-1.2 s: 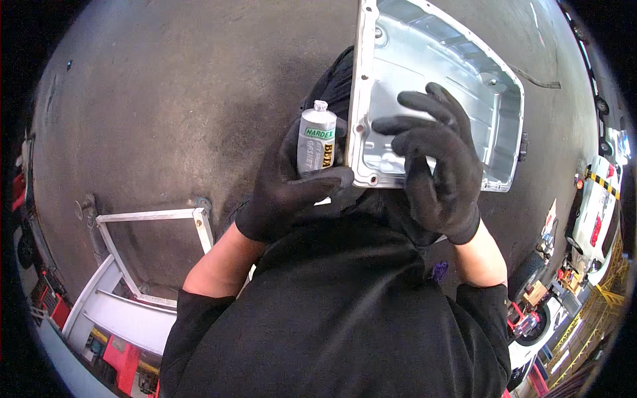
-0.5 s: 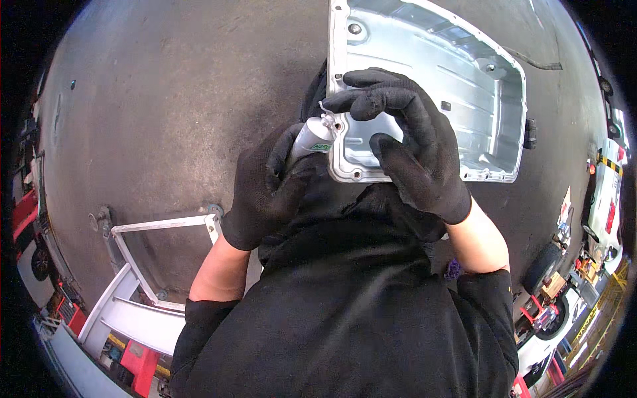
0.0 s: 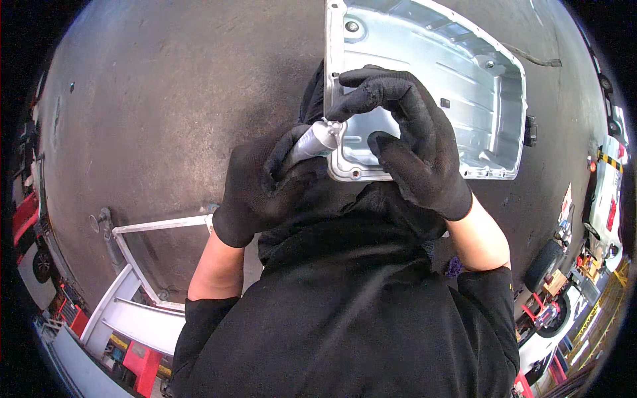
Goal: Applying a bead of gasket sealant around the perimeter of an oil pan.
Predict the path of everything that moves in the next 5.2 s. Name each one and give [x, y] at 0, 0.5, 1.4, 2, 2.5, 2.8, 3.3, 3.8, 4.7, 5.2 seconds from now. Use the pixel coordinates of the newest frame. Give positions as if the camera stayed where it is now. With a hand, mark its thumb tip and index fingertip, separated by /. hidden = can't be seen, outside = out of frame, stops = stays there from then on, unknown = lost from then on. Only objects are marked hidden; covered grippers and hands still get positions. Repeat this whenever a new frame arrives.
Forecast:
silver Hardex gasket sealant tube: [308, 148] [305, 149] [307, 154] [314, 159] stops
left hand: [313, 165]/[309, 126] [312, 170]/[307, 130] [330, 173]/[325, 127] [330, 184]/[336, 136] [327, 183]/[339, 136] [329, 183]/[340, 138] [327, 179]/[340, 150] [327, 182]/[339, 138] [320, 184]/[337, 135] [317, 182]/[331, 134]
right hand: [385, 142]/[354, 101] [387, 146]/[354, 102] [399, 134]/[377, 92] [382, 127]/[348, 94] [385, 138]/[343, 113] [394, 124]/[353, 97] [385, 143]/[344, 114] [401, 141]/[360, 116] [414, 130]/[378, 111] [409, 144]/[372, 120]

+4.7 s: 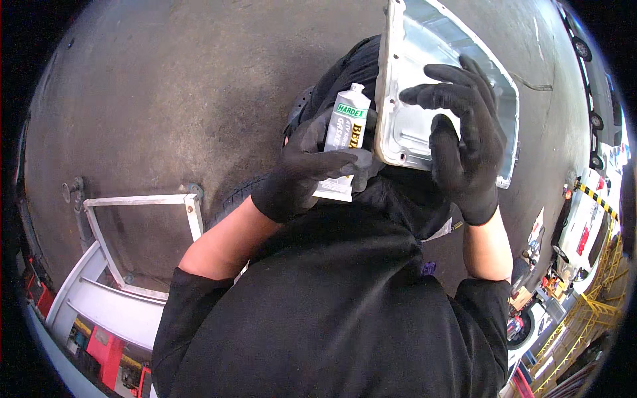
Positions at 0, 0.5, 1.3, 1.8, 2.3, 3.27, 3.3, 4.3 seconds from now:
silver Hardex gasket sealant tube: [344, 138] [341, 137] [335, 138] stops
left hand: [352, 158]/[367, 117] [345, 157]/[357, 116] [343, 166]/[348, 131] [336, 160]/[343, 120] [339, 173]/[342, 136] [331, 157]/[342, 115] [331, 158]/[341, 115] [336, 159]/[350, 120]
right hand: [449, 123]/[425, 100] [442, 134]/[417, 106] [428, 154]/[410, 119] [433, 148]/[421, 116] [428, 149]/[411, 133] [430, 140]/[408, 114] [431, 137]/[409, 109] [409, 200]/[407, 175]

